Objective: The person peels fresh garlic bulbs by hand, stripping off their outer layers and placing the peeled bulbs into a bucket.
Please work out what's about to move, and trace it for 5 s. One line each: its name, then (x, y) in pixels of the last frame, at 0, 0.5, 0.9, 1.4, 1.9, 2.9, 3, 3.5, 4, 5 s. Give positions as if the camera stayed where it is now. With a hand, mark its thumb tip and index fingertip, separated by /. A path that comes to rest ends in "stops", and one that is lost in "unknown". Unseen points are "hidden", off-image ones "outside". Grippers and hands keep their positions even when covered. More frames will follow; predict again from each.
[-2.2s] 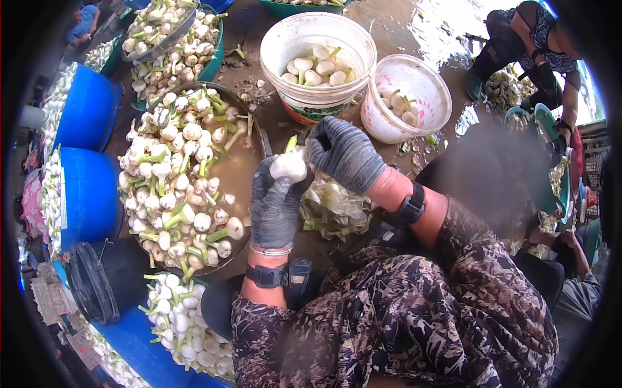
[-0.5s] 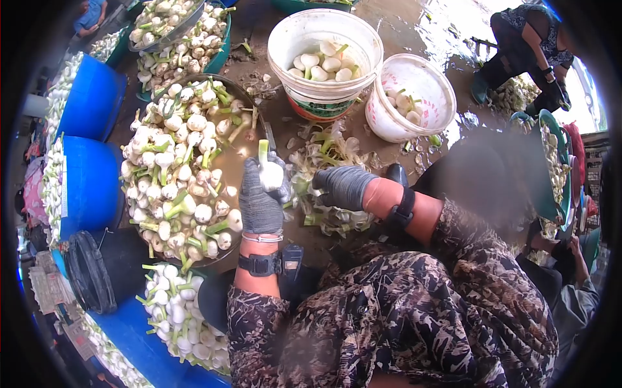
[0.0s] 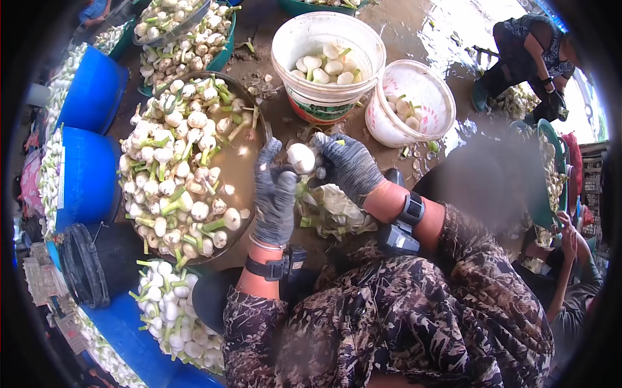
white garlic bulb with green stem: (301, 158) (294, 171) (297, 159) (298, 159) hidden hidden hidden hidden hidden hidden
garlic bulb with short stem: hidden hidden hidden hidden hidden (270, 159) (275, 159) (285, 164) (280, 170) (283, 175)
left hand: (291, 170)/(274, 143) (260, 166)/(285, 158) (292, 170)/(280, 170) (284, 167)/(276, 168) (289, 181)/(297, 179) (259, 163)/(273, 150) (270, 162)/(277, 150) (290, 166)/(282, 152) (268, 169)/(269, 158) (280, 179)/(277, 166)
right hand: (320, 132)/(317, 151) (312, 151)/(311, 166) (312, 151)/(316, 161) (312, 158)/(315, 162) (382, 67)/(398, 61) (273, 170)/(265, 137) (289, 158)/(287, 131) (304, 153)/(308, 150) (315, 133)/(314, 131) (304, 147)/(307, 145)

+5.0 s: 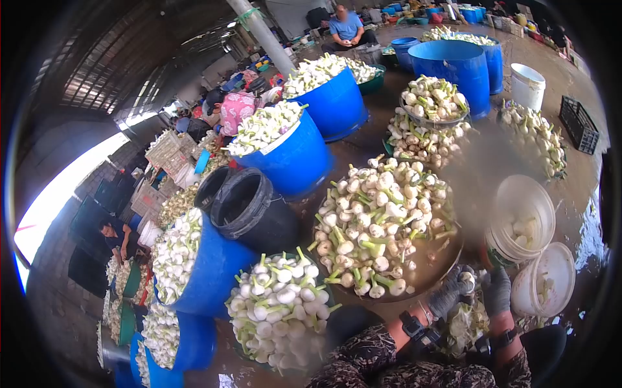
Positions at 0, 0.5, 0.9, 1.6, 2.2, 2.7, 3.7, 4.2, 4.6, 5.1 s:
garlic bulb with short stem: (467, 281) (468, 273) (470, 279) (472, 292) (472, 284) (479, 281) (477, 286) (480, 278) (477, 286) hidden
left hand: (471, 281)/(472, 274) (470, 279)/(474, 262) (468, 288)/(474, 266) (471, 298)/(482, 265) (473, 287)/(479, 268) (479, 281)/(485, 271) (477, 293)/(479, 281) (479, 289)/(483, 269) (474, 279)/(478, 276) (459, 264)/(461, 264)
right hand: (485, 274)/(487, 273) (490, 274)/(493, 268) (480, 283)/(483, 282) (482, 281)/(482, 284) (490, 271)/(484, 275) (503, 264)/(498, 268) (490, 285)/(493, 283) (500, 272)/(481, 282) (474, 290)/(472, 289) (546, 268)/(538, 265)

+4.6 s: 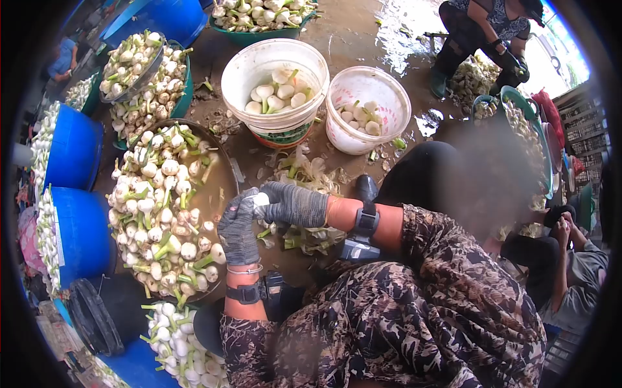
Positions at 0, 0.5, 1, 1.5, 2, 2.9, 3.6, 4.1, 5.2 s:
garlic bulb with long green stem: hidden hidden hidden (199, 192) (240, 196) (248, 194) (250, 210) (261, 211) (239, 200)
left hand: (249, 199)/(253, 191) (220, 201)/(224, 198) (175, 228)/(179, 223) (191, 214)/(197, 204) (236, 198)/(248, 192) (250, 203)/(242, 185) (266, 215)/(264, 191) (277, 215)/(279, 200) (258, 203)/(233, 187)
right hand: (256, 214)/(261, 207) (339, 105)/(323, 113) (186, 229)/(185, 211) (206, 198)/(195, 187) (254, 205)/(230, 184) (262, 185)/(268, 180) (265, 213)/(256, 205) (269, 210)/(269, 197) (260, 192)/(260, 186)

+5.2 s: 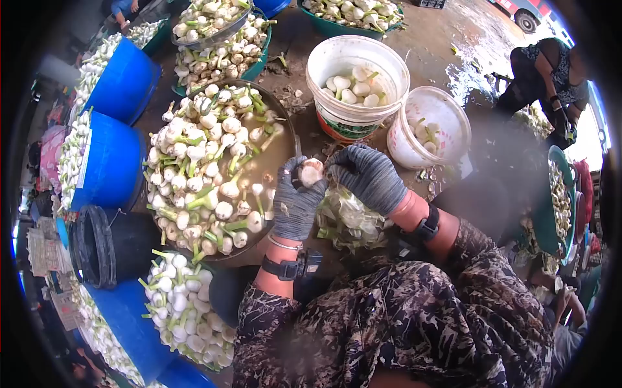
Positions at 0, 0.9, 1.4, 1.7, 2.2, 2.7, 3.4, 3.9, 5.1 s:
garlic bulb with long green stem: (311, 173) (325, 178) (333, 183) (335, 189) (325, 183) (318, 168) (341, 179) (339, 172) hidden
left hand: (327, 181)/(307, 160) (332, 184)/(322, 161) (343, 194)/(337, 168) (341, 199)/(334, 166) (326, 195)/(322, 162) (320, 174)/(319, 153) (347, 192)/(339, 163) (345, 183)/(335, 158) (268, 174)/(282, 167)
right hand: (337, 171)/(338, 166) (352, 166)/(345, 153) (350, 187)/(347, 174) (350, 177)/(354, 171) (336, 178)/(340, 175) (358, 190)/(359, 175) (360, 152)/(364, 150) (345, 175)/(342, 200) (305, 127)/(303, 135)

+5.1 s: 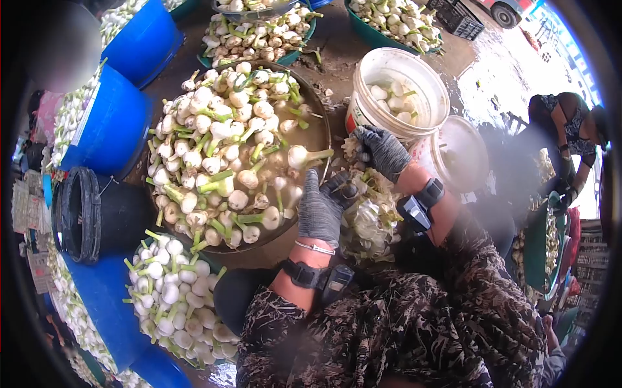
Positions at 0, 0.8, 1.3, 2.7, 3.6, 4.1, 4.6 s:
large garlic bulb with stem: (299, 156) (302, 158) (304, 159) (388, 182) (387, 204) (388, 209) (383, 200)
left hand: (314, 172)/(326, 167) (330, 172)/(342, 165) (306, 175)/(320, 170) (382, 189)/(376, 163) (394, 216)/(388, 180) (397, 225)/(390, 173) (383, 203)/(378, 187)
right hand: (357, 131)/(352, 138) (279, 177)/(287, 166) (322, 134)/(320, 138) (408, 171)/(410, 169) (395, 199)/(398, 193) (392, 196)/(392, 194) (398, 205)/(400, 197)

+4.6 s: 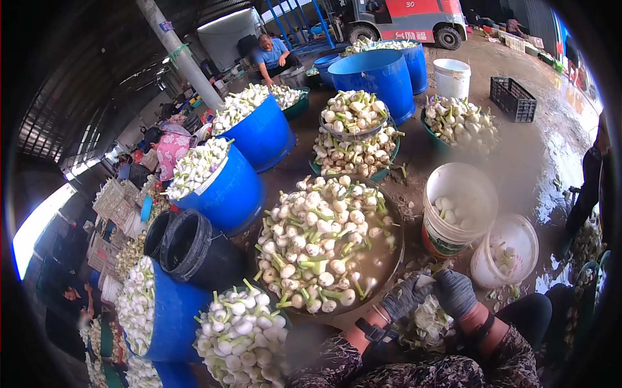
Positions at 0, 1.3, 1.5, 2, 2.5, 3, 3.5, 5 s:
large garlic bulb with stem: (425, 283) (445, 257) hidden hidden hidden hidden hidden hidden
pale garlic bulb with green stem: hidden hidden hidden hidden (408, 257) (418, 264) (422, 262) (425, 277)
left hand: (428, 288)/(428, 277) (420, 291)/(424, 266) (426, 287)/(429, 272) (394, 270)/(396, 258) (390, 264)/(394, 261) (422, 269)/(420, 258) (422, 269)/(419, 257) (429, 285)/(432, 264)
right hand: (433, 287)/(436, 281) (458, 260)/(460, 257) (497, 233)/(501, 228) (369, 284)/(366, 273) (406, 268)/(407, 232) (439, 265)/(440, 258) (434, 259)/(435, 261) (429, 276)/(433, 274)

